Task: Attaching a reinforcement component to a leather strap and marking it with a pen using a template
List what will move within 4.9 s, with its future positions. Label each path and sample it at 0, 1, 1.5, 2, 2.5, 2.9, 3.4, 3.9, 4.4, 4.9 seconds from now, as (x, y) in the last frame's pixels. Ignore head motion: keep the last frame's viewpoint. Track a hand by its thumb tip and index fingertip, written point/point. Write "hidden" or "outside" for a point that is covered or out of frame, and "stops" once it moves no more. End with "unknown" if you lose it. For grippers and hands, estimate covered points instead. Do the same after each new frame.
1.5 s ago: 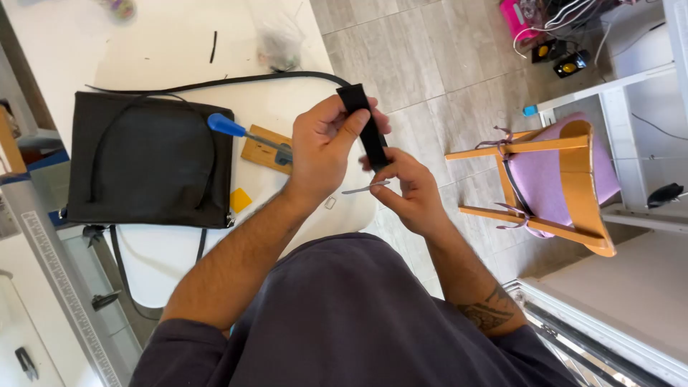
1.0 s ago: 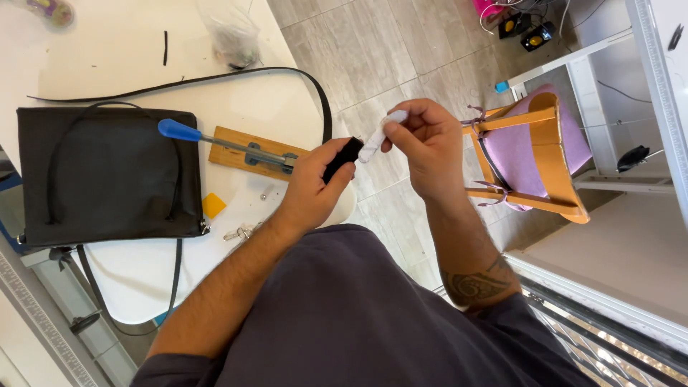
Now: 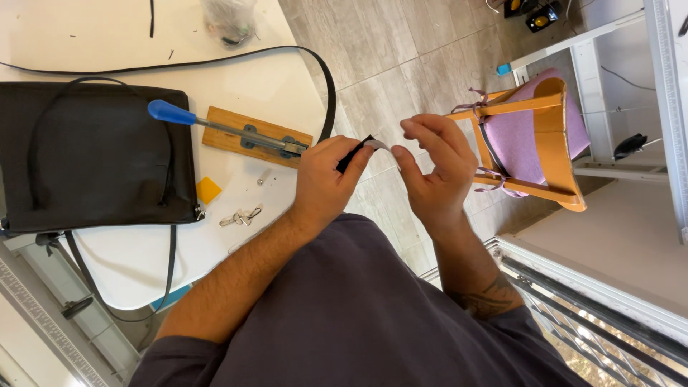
long black leather strap: (279, 47) (288, 51) (285, 52) (283, 51) (292, 54) (297, 58) (302, 64) stops
small white template strip: (383, 148) (390, 159) (398, 156) (402, 153) (400, 153) (401, 151) (404, 152) (401, 148) (399, 147) (396, 140)
left hand: (373, 143)/(369, 155) (383, 164)/(375, 166) (386, 158)/(386, 156) (388, 159)/(388, 158) (385, 158)/(385, 157) (385, 159)/(386, 155) (388, 159)/(388, 152) (378, 153)/(385, 152) (380, 151)/(385, 154) (377, 146)/(383, 152)
right hand: (395, 139)/(403, 122) (386, 161)/(397, 141) (391, 157)/(401, 136) (403, 156)/(415, 134) (397, 158)/(410, 131) (397, 156)/(409, 133) (397, 157)/(406, 136) (393, 155)/(398, 126) (390, 157)/(394, 125) (396, 147)/(398, 121)

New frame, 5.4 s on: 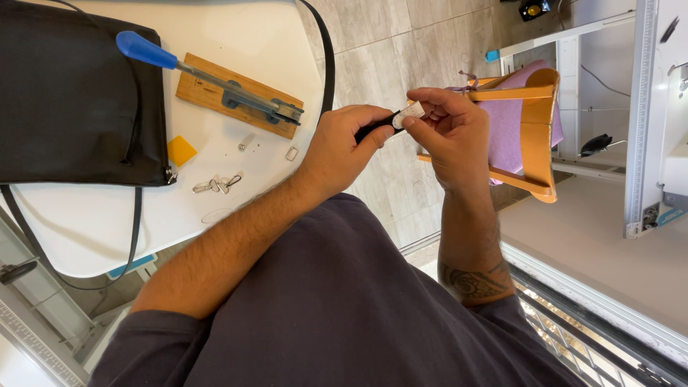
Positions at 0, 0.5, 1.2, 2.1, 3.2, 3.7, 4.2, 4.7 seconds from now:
long black leather strap: (315, 13) (314, 13) outside outside outside outside outside outside
small white template strip: (409, 114) (408, 112) (422, 118) hidden hidden hidden hidden (419, 125)
left hand: (390, 123)/(399, 116) (387, 134)/(391, 118) (387, 121)/(390, 104) (383, 121)/(384, 99) (389, 136)/(394, 122) (391, 136)/(394, 128) (379, 117)/(386, 146) (378, 117)/(379, 131)
right hand: (401, 120)/(412, 94) (403, 118)/(413, 96) (430, 119)/(425, 109) (397, 120)/(393, 112) (392, 136)/(389, 108) (389, 140)/(385, 116) (386, 130)/(387, 121) (387, 131)/(391, 129)

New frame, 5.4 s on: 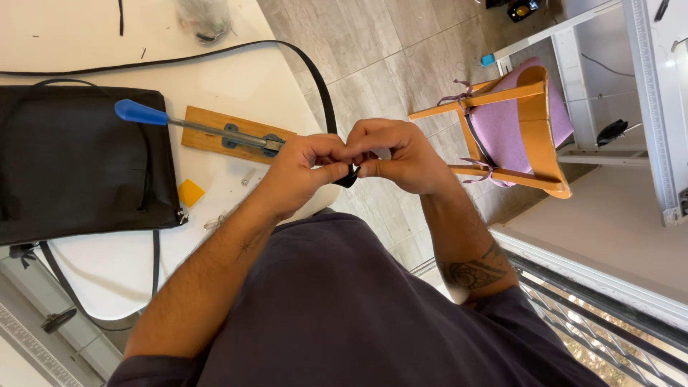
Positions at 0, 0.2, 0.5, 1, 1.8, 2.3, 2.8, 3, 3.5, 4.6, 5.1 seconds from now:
long black leather strap: (269, 42) (266, 42) (267, 41) (266, 42) (266, 46) (263, 44) (263, 44) (264, 43) (265, 42) (254, 40) (247, 37)
small white template strip: (382, 148) (382, 150) (381, 153) (383, 147) (373, 135) (373, 135) (367, 136) (367, 139) (366, 134) (356, 125) (369, 129)
left hand: (353, 169)/(355, 171) (351, 175)/(350, 176) (354, 173)/(349, 174) (359, 164)/(360, 159) (350, 141)/(344, 132) (347, 141)/(343, 131) (340, 138)/(340, 136) (336, 135)/(338, 137) (335, 133)/(336, 134) (348, 165)/(355, 165) (348, 151)/(347, 148)
right hand: (350, 172)/(344, 162) (349, 178)/(346, 172) (349, 178)/(350, 171) (354, 170)/(356, 163) (349, 137)/(352, 134) (347, 136)/(351, 133) (345, 139)/(350, 135) (338, 144)/(343, 137) (335, 138)/(339, 132) (345, 168)/(344, 164) (352, 145)/(346, 129)

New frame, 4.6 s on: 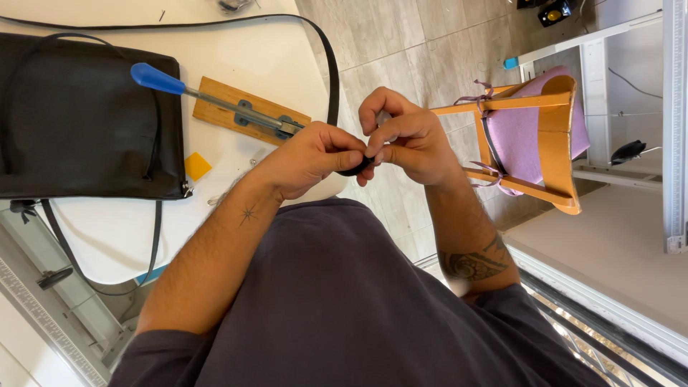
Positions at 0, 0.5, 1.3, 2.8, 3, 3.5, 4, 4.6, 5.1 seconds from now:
long black leather strap: (288, 15) (281, 11) (309, 12) (321, 31) (322, 34) (326, 39) (329, 44) (328, 48) (330, 54)
small white template strip: (384, 118) (396, 124) (397, 129) (376, 127) (380, 130) (379, 131) (382, 124) (378, 119) (375, 117)
left hand: (368, 159)/(375, 159) (370, 144)/(369, 140) (377, 124)/(375, 126) (372, 128)/(370, 129) (372, 129)/(370, 130) (370, 126)/(370, 128) (372, 129)/(370, 122) (365, 126)/(362, 118) (357, 125)/(360, 116)
right hand: (367, 162)/(366, 158) (377, 138)/(372, 121) (400, 118)/(389, 103) (386, 132)/(386, 129) (385, 128)/(394, 123) (378, 138)/(389, 118) (384, 126)/(394, 119) (378, 125)/(394, 108) (378, 124)/(385, 109)

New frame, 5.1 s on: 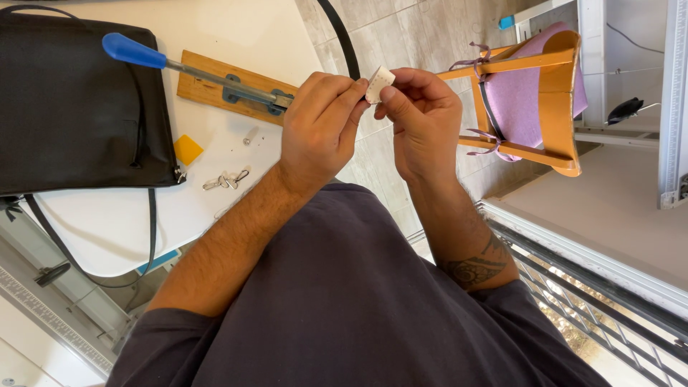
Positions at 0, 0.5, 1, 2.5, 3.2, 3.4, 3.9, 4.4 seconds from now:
long black leather strap: (330, 11) (327, 12) (312, 12) outside (275, 23) (266, 28) (265, 27) outside
small white template strip: (380, 84) (423, 87) (404, 103) (400, 104) (386, 142) (373, 151) (346, 171) (338, 175)
metal swivel snap hook: (214, 183) (214, 183) (214, 183) (214, 183) (214, 183) (211, 177) (205, 179) (195, 183)
left hand: (363, 93)/(365, 82) (362, 95)/(360, 80) (365, 101)/(365, 84) (363, 117)/(358, 103) (222, 200)/(213, 187) (217, 180)/(215, 172) (216, 175)/(218, 179) (211, 177)/(216, 173)
right hand: (383, 91)/(390, 74) (423, 94)/(432, 76) (371, 106)/(371, 82) (375, 104)/(380, 100) (359, 138)/(367, 139) (345, 145)/(353, 144) (317, 165)/(326, 163) (310, 169)/(317, 167)

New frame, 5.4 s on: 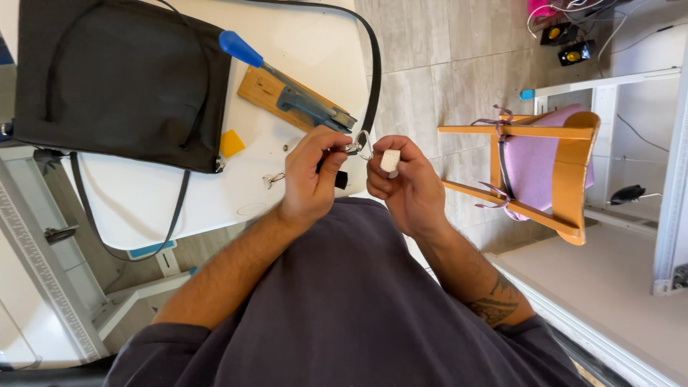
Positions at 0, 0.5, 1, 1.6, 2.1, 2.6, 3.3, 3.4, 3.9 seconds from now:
long black leather strap: (365, 24) (376, 34) (378, 44) (380, 51) (380, 53) (380, 54) (375, 52) (375, 51) (368, 51)
small white template strip: (390, 160) (384, 164) (391, 167) (389, 165) (382, 161) (384, 159) (391, 129) (391, 125) (350, 173)
metal swivel snap hook: (358, 146) (374, 161) (376, 161) (373, 156) (374, 148) (373, 148) (368, 151) (367, 147) (353, 187)
left hand: (343, 150)/(350, 140) (355, 156)/(363, 151) (361, 160)/(369, 155) (363, 158)/(365, 154) (357, 152)/(361, 147) (355, 153)/(361, 148) (363, 165)/(359, 155) (357, 166)/(352, 153) (325, 138)/(335, 137)
right hand: (397, 167)/(377, 147) (393, 155)/(383, 160) (415, 151)/(373, 158) (378, 169)/(369, 162) (386, 160)/(373, 161) (387, 157)/(374, 159) (386, 131)/(385, 138) (389, 126)/(383, 132) (351, 178)/(346, 173)

